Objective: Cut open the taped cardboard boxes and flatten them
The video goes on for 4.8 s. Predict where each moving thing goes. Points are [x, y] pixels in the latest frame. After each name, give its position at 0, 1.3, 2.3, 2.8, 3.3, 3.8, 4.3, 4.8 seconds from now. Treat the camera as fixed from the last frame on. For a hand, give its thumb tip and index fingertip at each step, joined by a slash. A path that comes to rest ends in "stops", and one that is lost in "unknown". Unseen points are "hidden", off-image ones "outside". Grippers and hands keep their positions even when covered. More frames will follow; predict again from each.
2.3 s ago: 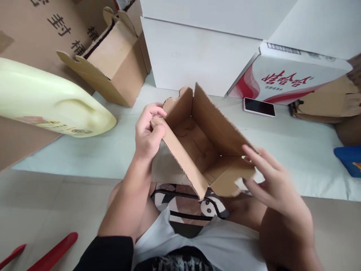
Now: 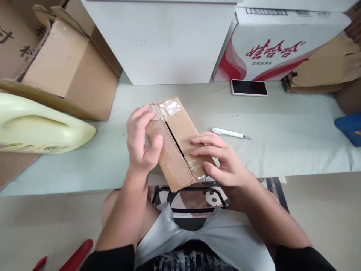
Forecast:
small taped cardboard box: [178, 145] [175, 146] [208, 172] [206, 172] stops
white utility knife: [230, 133] [221, 129] [247, 156] [229, 158] [225, 157] [226, 162] [230, 165] [225, 164]
left hand: [160, 136]/[155, 113] [155, 140]/[160, 117] [183, 159]/[195, 142] stops
right hand: [202, 162]/[191, 158] [224, 133]/[222, 130] [210, 145]/[212, 139] [204, 144]/[209, 144] [204, 144]/[209, 145] [204, 146]/[212, 147] [206, 149]/[215, 150] [204, 149]/[209, 148]

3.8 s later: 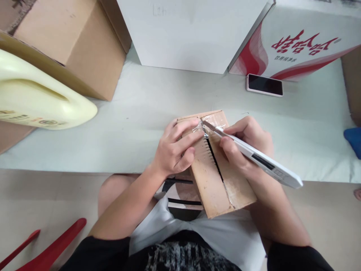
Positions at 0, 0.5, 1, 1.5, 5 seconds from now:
small taped cardboard box: [218, 166] [217, 166] [217, 165] [217, 165] [209, 86]
left hand: [193, 149]/[208, 133] [193, 149]/[206, 134] [193, 149]/[207, 134] [193, 149]/[206, 134] [167, 122]/[147, 108]
right hand: [220, 138]/[228, 140] [222, 141]/[232, 144] [218, 142]/[225, 141] [219, 145]/[227, 148] [227, 130]/[235, 132]

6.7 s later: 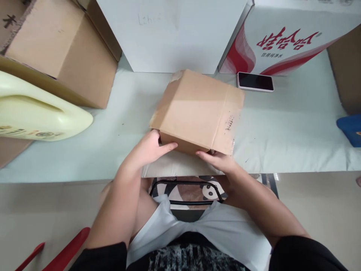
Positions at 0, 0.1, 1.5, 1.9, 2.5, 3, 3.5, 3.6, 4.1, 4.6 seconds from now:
small taped cardboard box: [196, 113] [196, 113] [172, 136] [183, 146] [200, 158] [172, 99] [212, 83] hidden outside [309, 66]
right hand: [196, 152]/[193, 136] [195, 149]/[195, 134] [232, 132]/[223, 134] [239, 134]/[229, 133] [229, 131]/[230, 142] [249, 119]/[234, 122] [248, 135]/[250, 143] [286, 143]/[292, 153] outside [313, 99]/[318, 97]

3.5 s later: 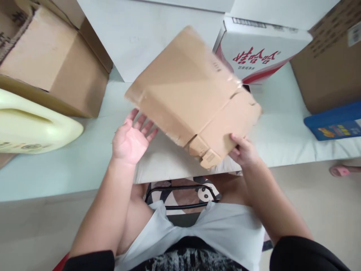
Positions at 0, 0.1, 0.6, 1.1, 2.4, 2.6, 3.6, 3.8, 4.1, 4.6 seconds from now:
small taped cardboard box: [193, 96] [241, 87] outside [259, 83] stops
small taped cardboard box: [54, 66] [54, 66] [54, 66] [54, 66] [84, 85] [114, 122] [160, 159] [165, 158] [156, 141] [159, 117]
left hand: [132, 120]/[136, 115] [133, 120]/[138, 117] [146, 123]/[150, 124] [130, 123]/[136, 125] outside/[51, 197] outside [133, 135]/[125, 124] [136, 135]/[141, 133] [103, 126]/[111, 120] unknown
right hand: [231, 136]/[234, 143] [261, 140]/[268, 149] [330, 99]/[347, 100] [280, 104]/[283, 101] [106, 101]/[118, 106] [137, 151]/[137, 152] [194, 175]/[192, 155] [199, 183]/[181, 163] [203, 143]/[188, 134] [211, 154]/[205, 116]

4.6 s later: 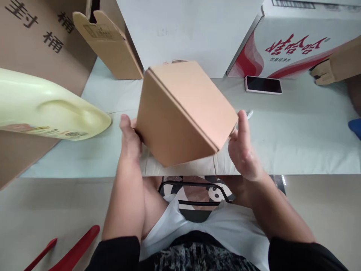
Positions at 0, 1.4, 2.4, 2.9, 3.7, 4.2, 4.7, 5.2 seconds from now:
small taped cardboard box: [183, 111] [202, 150] [218, 172] stops
white utility knife: [249, 115] [241, 126] [281, 147] [245, 163] [241, 162] [237, 163] stops
right hand: [240, 153]/[235, 111] [244, 131]/[237, 124] [265, 133]/[246, 130] [213, 142]/[214, 138] stops

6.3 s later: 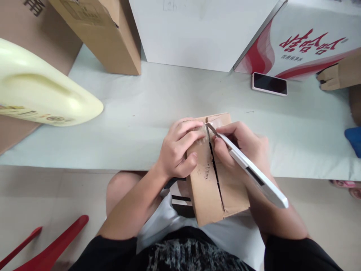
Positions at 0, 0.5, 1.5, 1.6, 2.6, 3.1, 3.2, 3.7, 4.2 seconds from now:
small taped cardboard box: [217, 171] [216, 171] [216, 171] [216, 170] [208, 153] [210, 113] [213, 103] [215, 104] [201, 123]
white utility knife: [250, 168] [251, 169] [277, 181] [296, 172] [237, 121] hidden hidden hidden [259, 134]
left hand: [201, 154]/[207, 138] [200, 155]/[207, 138] [198, 153]/[206, 138] [197, 153]/[206, 138] [167, 146]/[168, 133] unknown
right hand: [217, 141]/[216, 137] [217, 141]/[217, 138] [223, 152]/[222, 156] [236, 154]/[233, 159] [236, 125]/[240, 118] [253, 120]/[235, 123] [254, 121]/[237, 121] [253, 125]/[240, 124] [248, 136]/[230, 128]

